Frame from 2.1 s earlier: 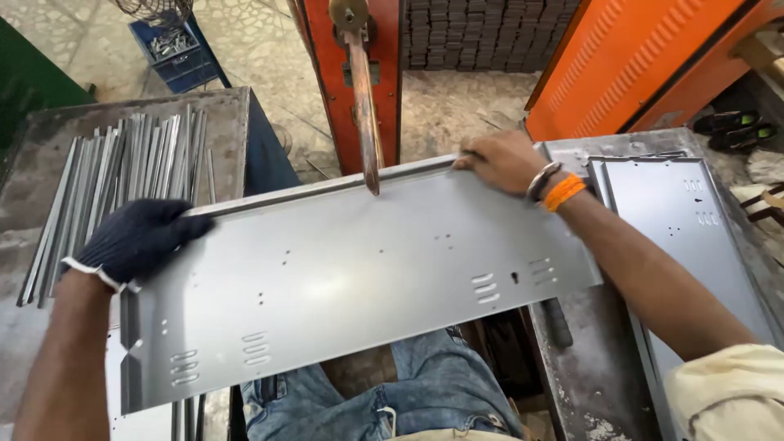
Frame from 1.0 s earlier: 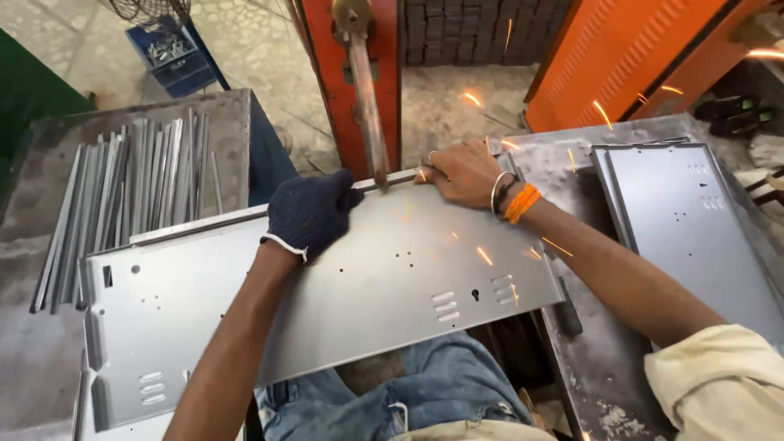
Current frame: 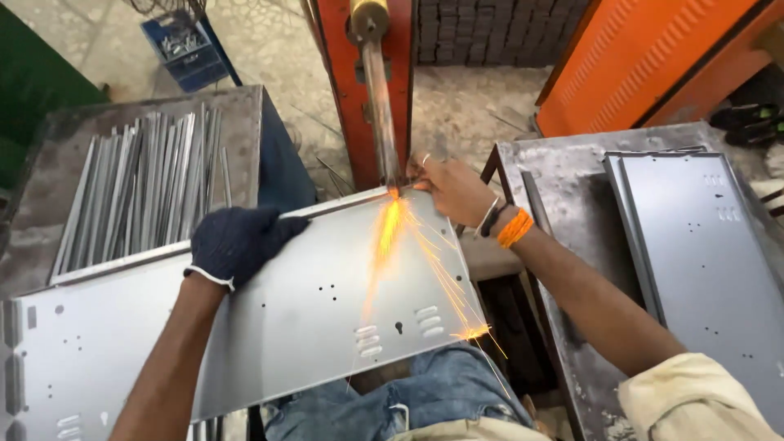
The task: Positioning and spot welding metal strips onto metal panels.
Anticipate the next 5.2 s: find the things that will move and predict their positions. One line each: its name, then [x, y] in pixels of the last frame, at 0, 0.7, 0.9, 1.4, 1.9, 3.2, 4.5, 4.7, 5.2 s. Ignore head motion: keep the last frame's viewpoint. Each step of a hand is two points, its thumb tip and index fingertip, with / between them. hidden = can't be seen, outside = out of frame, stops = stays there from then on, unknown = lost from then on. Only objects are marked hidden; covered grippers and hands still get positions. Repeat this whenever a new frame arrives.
grey vented metal panel: [239, 318] [334, 400] [333, 401] [335, 398] [294, 411] hidden hidden hidden hidden
grey vented metal panel: [708, 263] [708, 263] [708, 263] [708, 263] [708, 263] [708, 263] outside [762, 323] [655, 258]
long metal guide bar: [245, 222] [340, 313] [342, 313] [367, 318] [560, 305] [559, 313] [678, 276] [665, 286] [701, 255]
thin metal strip: [245, 228] [340, 319] [341, 318] [334, 327] [269, 354] hidden hidden hidden hidden
left hand: [300, 226]/[275, 232] [389, 315]/[360, 315] [395, 342]/[369, 319] [390, 345]/[364, 321] [312, 321]/[301, 323] [553, 360]/[559, 336] [686, 337]/[673, 325] [673, 344]/[661, 310] [553, 296]/[547, 260]
right hand: [424, 184]/[417, 168] [465, 311]/[473, 272] [472, 319]/[486, 277] [398, 328]/[406, 302] [623, 351]/[653, 354] [559, 348]/[557, 341] [654, 284]/[677, 274] [647, 288]/[658, 288] [664, 281]/[676, 296]

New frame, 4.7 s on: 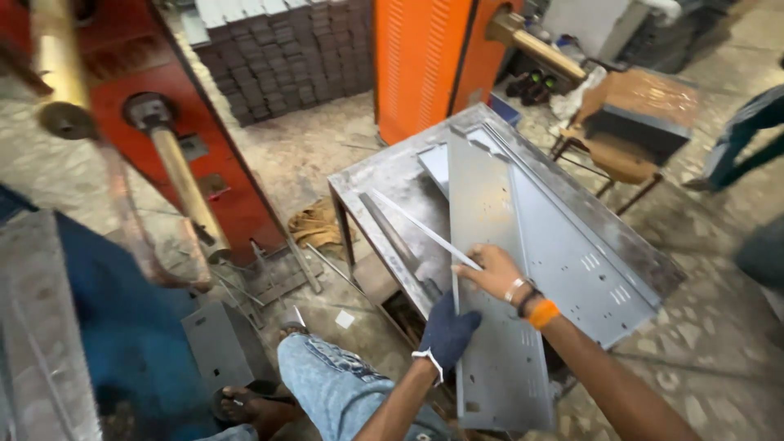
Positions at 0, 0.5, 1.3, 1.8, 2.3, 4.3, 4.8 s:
grey vented metal panel: [496, 282] [369, 281] [125, 368] [116, 336] [118, 322] [154, 313] [119, 334]
long metal guide bar: [472, 263] [471, 233] [348, 239] [182, 238] [144, 220] [161, 220] [147, 225]
thin metal strip: hidden hidden hidden hidden hidden outside [139, 241]
left hand: [480, 314]/[468, 287] [343, 332]/[340, 297] [48, 440]/[6, 408] [2, 415]/outside outside outside outside
right hand: [459, 271]/[470, 266] [455, 265]/[472, 272] [353, 253]/[358, 246] [191, 235]/[198, 222] [162, 213]/[179, 199] [170, 214]/[177, 205] [171, 216]/[179, 212]

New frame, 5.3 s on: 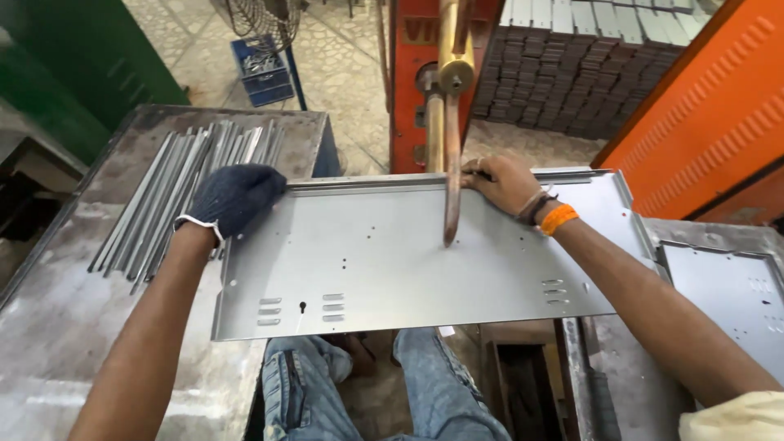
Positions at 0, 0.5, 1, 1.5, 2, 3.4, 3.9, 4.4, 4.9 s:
grey vented metal panel: [429, 255] [436, 249] [437, 250] [431, 251] [443, 320] [545, 327] [608, 336] [591, 338] [399, 317]
long metal guide bar: [435, 179] [428, 175] [430, 173] [431, 175] [457, 230] [543, 241] [594, 248] [583, 251] [417, 229]
thin metal strip: [429, 187] [426, 182] [430, 182] [431, 181] [456, 237] [542, 247] [593, 254] [582, 257] [416, 235]
left hand: [280, 179]/[277, 181] [278, 191]/[277, 184] [283, 188]/[281, 183] [290, 188]/[291, 182] [300, 237]/[306, 223] [387, 245]/[382, 241] [427, 206]/[430, 182] [402, 202]/[421, 188] [278, 244]/[263, 231]
right hand: [463, 182]/[461, 173] [464, 178]/[465, 170] [466, 176]/[466, 170] [460, 175]/[471, 173] [478, 232]/[504, 237] [558, 252]/[578, 253] [605, 251]/[630, 242] [589, 253]/[616, 246] [511, 236]/[526, 230]

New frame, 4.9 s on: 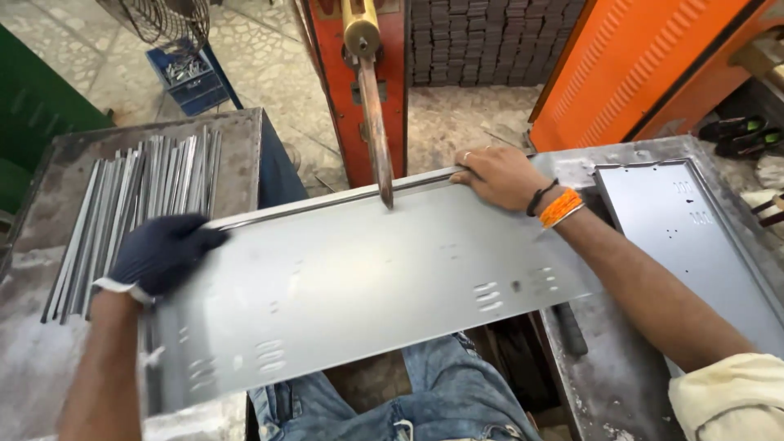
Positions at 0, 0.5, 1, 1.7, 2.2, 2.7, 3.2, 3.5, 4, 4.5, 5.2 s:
grey vented metal panel: [361, 279] [321, 294] [323, 318] [242, 332] [260, 328] [335, 403] [351, 409] [351, 416] [348, 420] [355, 415] [253, 388]
long metal guide bar: [361, 192] [334, 203] [331, 224] [247, 242] [254, 246] [333, 314] [352, 330] [353, 335] [362, 337] [374, 332] [471, 317]
thin metal strip: [361, 198] [334, 209] [331, 230] [247, 248] [254, 252] [333, 319] [351, 335] [353, 340] [345, 347] [347, 351] hidden
left hand: [225, 235]/[210, 227] [344, 219]/[338, 197] [366, 223]/[357, 219] [287, 241]/[274, 241] [294, 244]/[279, 248] [356, 314]/[348, 311] [381, 356]/[364, 330] [380, 356]/[364, 333] [370, 356]/[361, 331] [351, 370]/[350, 340] [191, 404]/[183, 400]
right hand: [450, 181]/[463, 172] [430, 189]/[446, 188] [435, 200]/[442, 198] [418, 200]/[424, 196] [426, 194]/[424, 192] [452, 302]/[446, 268] [464, 333]/[463, 291] [449, 325]/[452, 294] [366, 360]/[368, 331] [395, 331]/[394, 323] [487, 332]/[490, 327]

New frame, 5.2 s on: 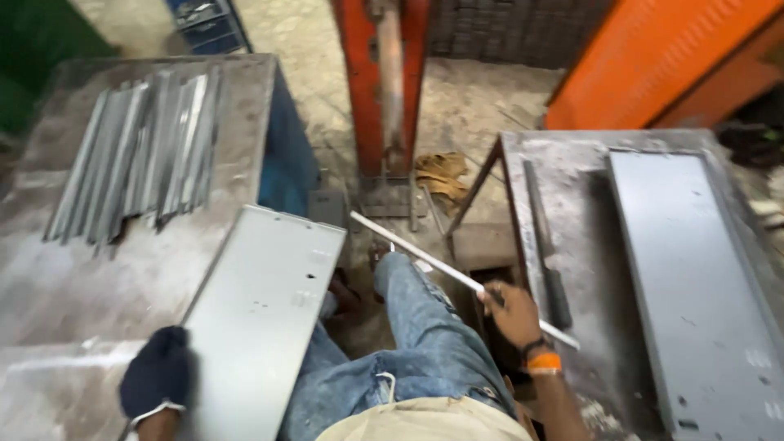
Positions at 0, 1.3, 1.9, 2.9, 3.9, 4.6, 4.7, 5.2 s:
grey vented metal panel: [251, 331] hidden hidden hidden [180, 326] stops
grey vented metal panel: [692, 288] [692, 288] [711, 261] [571, 231] [405, 205] [386, 173] stops
long metal guide bar: [466, 281] [666, 307] [685, 302] [669, 241] [498, 185] [465, 118] [423, 117] [406, 87]
left hand: [192, 337]/[185, 333] [523, 300]/[525, 295] [585, 322]/[585, 320] [530, 254]/[532, 218] [350, 244]/[349, 213] [296, 178]/[278, 96] [296, 176]/[281, 96] [281, 117]/[285, 108]
right hand: [480, 295]/[483, 292] [647, 288]/[660, 284] [652, 285]/[673, 286] [666, 250]/[645, 251] [480, 209]/[473, 213] [457, 124]/[468, 118] [427, 122]/[440, 115] [408, 87]/[433, 88]

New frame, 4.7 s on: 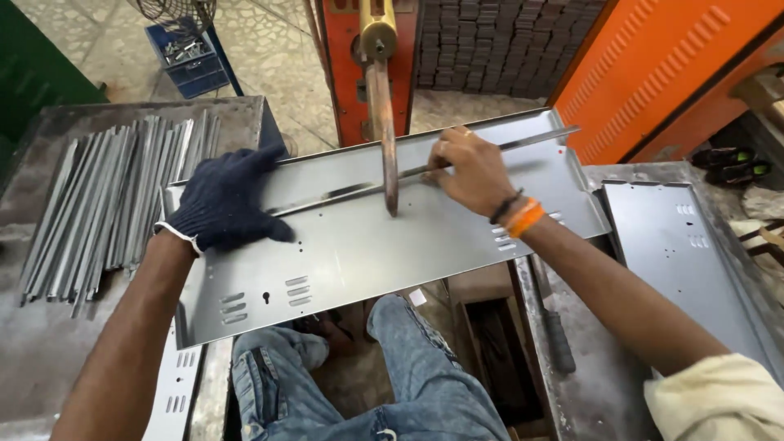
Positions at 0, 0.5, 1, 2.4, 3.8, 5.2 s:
grey vented metal panel: [386, 227] [387, 224] [390, 207] [388, 206] [397, 212] [406, 219]
long metal guide bar: [423, 170] [404, 139] [405, 135] [433, 143] [443, 145] [423, 139]
left hand: [290, 233]/[277, 150] [275, 169]/[279, 159] [239, 139]/[243, 129] [235, 261]/[222, 246] [245, 293]/[242, 299] [312, 162]/[296, 150]
right hand: [426, 175]/[440, 169] [406, 138]/[430, 137] [434, 143]/[440, 136] [448, 153]/[457, 147] [452, 154]/[461, 148] [430, 143]/[435, 138]

